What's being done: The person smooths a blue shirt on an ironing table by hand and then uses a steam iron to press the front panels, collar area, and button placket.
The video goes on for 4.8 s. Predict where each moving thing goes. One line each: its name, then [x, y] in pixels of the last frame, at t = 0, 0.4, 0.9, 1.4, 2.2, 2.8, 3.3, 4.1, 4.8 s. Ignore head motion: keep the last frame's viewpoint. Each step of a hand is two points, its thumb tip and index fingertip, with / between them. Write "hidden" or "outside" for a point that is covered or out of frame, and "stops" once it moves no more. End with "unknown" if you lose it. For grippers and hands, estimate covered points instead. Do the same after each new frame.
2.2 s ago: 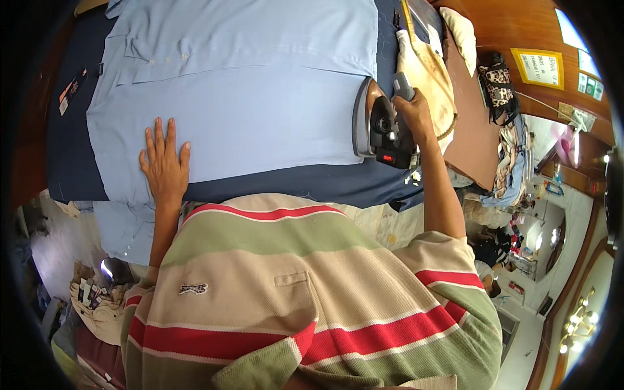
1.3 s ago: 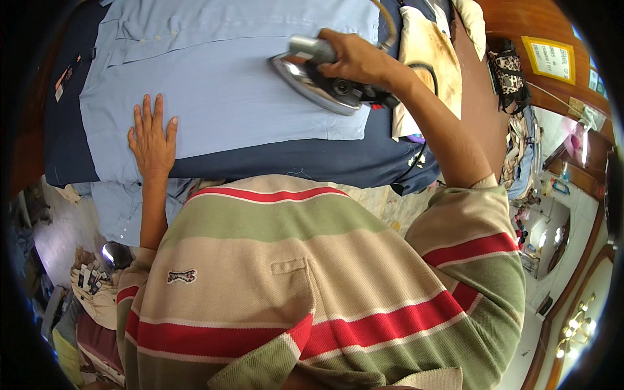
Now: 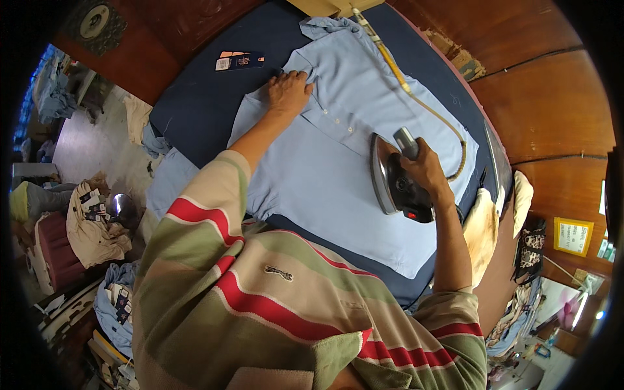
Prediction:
steam iron with grey handle: [398, 178] [446, 179] [416, 141] [340, 92] [357, 97] [345, 87] [338, 82] [336, 80] [312, 88]
light blue buttoned shirt: [353, 156] [350, 151] [341, 152] [348, 161] [338, 148] [338, 146] [337, 142] [329, 144] [338, 152]
left hand: [310, 85]/[305, 76] [312, 86]/[310, 78] [335, 135]/[336, 133] [383, 178]/[382, 177] [323, 133]/[329, 126] [279, 113]/[275, 102] [259, 97]/[251, 98] [246, 107]/[241, 100] [359, 155]/[363, 148]
right hand: [407, 159]/[416, 148] [454, 164]/[460, 148] [423, 123]/[425, 105] [340, 78]/[329, 62] [364, 95]/[344, 80] [337, 79]/[338, 67] [329, 71]/[329, 61] [327, 65]/[331, 56] [306, 83]/[302, 70]

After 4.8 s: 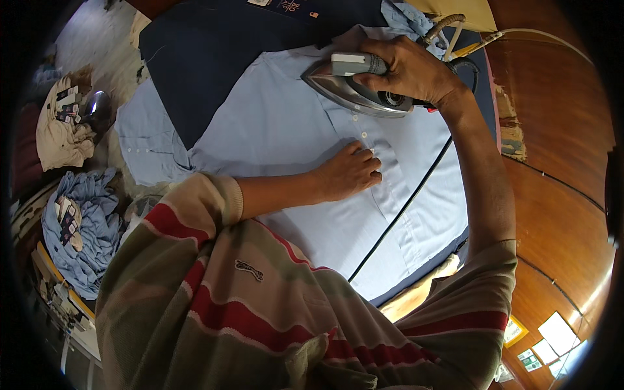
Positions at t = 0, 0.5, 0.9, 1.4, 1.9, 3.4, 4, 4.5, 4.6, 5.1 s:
steam iron with grey handle: [363, 88] [360, 91] [358, 91] [352, 90] [351, 111] [297, 111] [323, 149] [336, 197] [342, 197] [334, 183]
light blue buttoned shirt: [346, 166] [346, 168] [343, 165] [342, 164] [323, 159] [345, 157] [351, 161] [359, 160] stops
left hand: [366, 181]/[374, 175] [373, 190]/[376, 186] [279, 76]/[270, 62] [258, 60]/[249, 60] [238, 89]/[226, 87] [262, 57]/[258, 56] [287, 66]/[294, 61] [337, 109]/[359, 96] [336, 106]/[362, 91] [331, 99]/[358, 84]
right hand: [360, 79]/[362, 58] [356, 89]/[356, 63] [353, 87]/[346, 54] [345, 84]/[343, 56] [348, 120]/[359, 87] [301, 75]/[326, 74] [342, 117]/[364, 121] [351, 183]/[374, 176] [360, 185]/[378, 180] [352, 163]/[370, 164]

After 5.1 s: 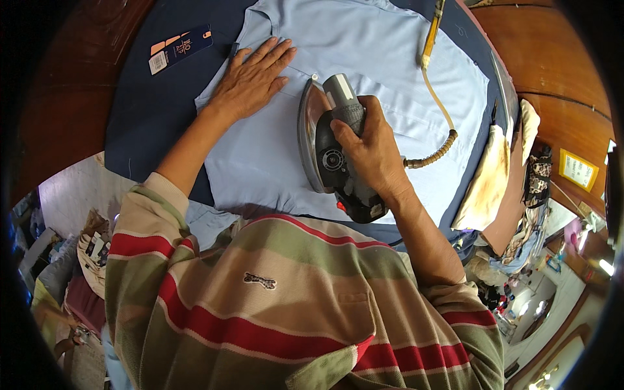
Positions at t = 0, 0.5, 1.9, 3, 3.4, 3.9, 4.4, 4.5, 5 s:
steam iron with grey handle: [335, 146] [337, 151] [404, 121] [366, 41] [328, 39] [348, 36] [329, 43] [332, 43] [304, 23]
light blue buttoned shirt: [343, 105] [343, 105] [343, 105] [337, 114] [338, 116] [336, 114] [334, 115] stops
left hand: [283, 78]/[292, 49] [281, 76]/[289, 47] [296, 63]/[303, 33] [256, 10]/[249, 3] [252, 8]/[245, 5] [253, 9]/[246, 6] [254, 10]/[247, 6] [255, 10]/[247, 6] outside
right hand: [335, 120]/[353, 107] [346, 130]/[363, 110] [413, 118]/[409, 94] [363, 26]/[349, 3] [321, 32]/[297, 11] [329, 20]/[338, 3] [318, 39]/[318, 19] [318, 41]/[320, 20] [271, 4]/outside

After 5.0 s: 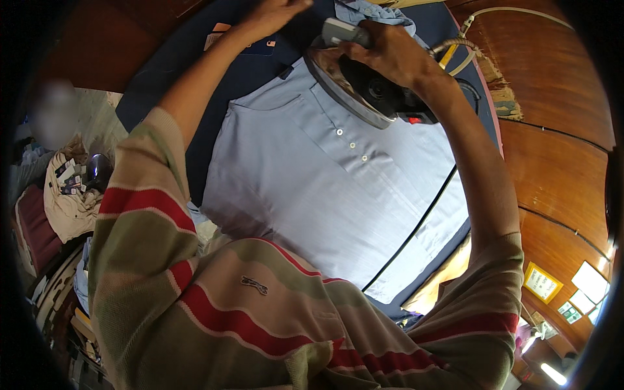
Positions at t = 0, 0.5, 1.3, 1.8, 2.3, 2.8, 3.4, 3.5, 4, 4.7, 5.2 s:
steam iron with grey handle: [359, 82] [352, 94] [361, 96] [339, 108] [409, 163] [405, 233] [463, 265] [466, 244] [459, 146] [435, 124] [391, 71]
light blue buttoned shirt: [341, 174] [339, 175] [344, 175] [343, 176] [362, 186] [362, 186] [370, 178] [371, 177] [359, 175] [356, 170] [347, 167]
left hand: [307, 6]/[309, 1] [232, 100]/[223, 99] [233, 96]/[227, 97] [231, 96]/[225, 98] [284, 100]/[284, 77] [314, 105]/[325, 77] [354, 33]/[344, 16] [355, 35]/[343, 18] [357, 29]/[371, 19] [332, 28]/[316, 23] [310, 40]/[303, 34]
right hand: [342, 51]/[355, 38] [351, 76]/[356, 58] [359, 78]/[364, 57] [324, 102]/[321, 74] [394, 124]/[406, 108] [404, 214]/[414, 202] [465, 249]/[475, 239] [466, 222]/[475, 213] [452, 100]/[455, 99] [413, 86]/[422, 77] [366, 22]/[380, 26]

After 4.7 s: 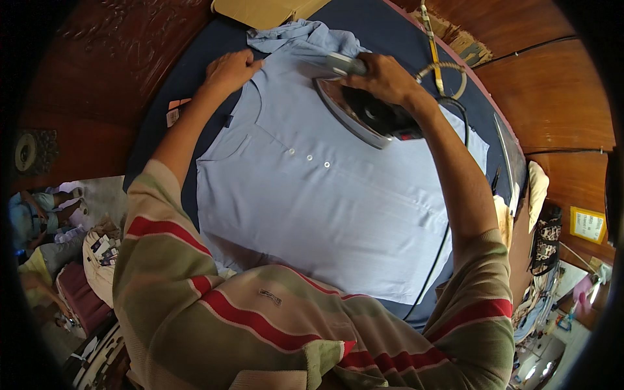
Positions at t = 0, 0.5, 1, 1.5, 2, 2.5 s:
steam iron with grey handle: [363, 105] [300, 80] [308, 84] [453, 191] [497, 252] [501, 258]
light blue buttoned shirt: [333, 180] [328, 181] [333, 183] [336, 179] [354, 196] [339, 191]
left hand: [261, 63]/[249, 65] [251, 81]/[243, 79] [254, 79]/[249, 75] [244, 67]/[237, 60] [253, 250]/[252, 238] [265, 272]/[263, 263]
right hand: [343, 80]/[355, 66] [273, 47]/[295, 41] [276, 45]/[295, 33] [449, 147]/[458, 125] [512, 223]/[526, 221] [421, 238]/[433, 219]

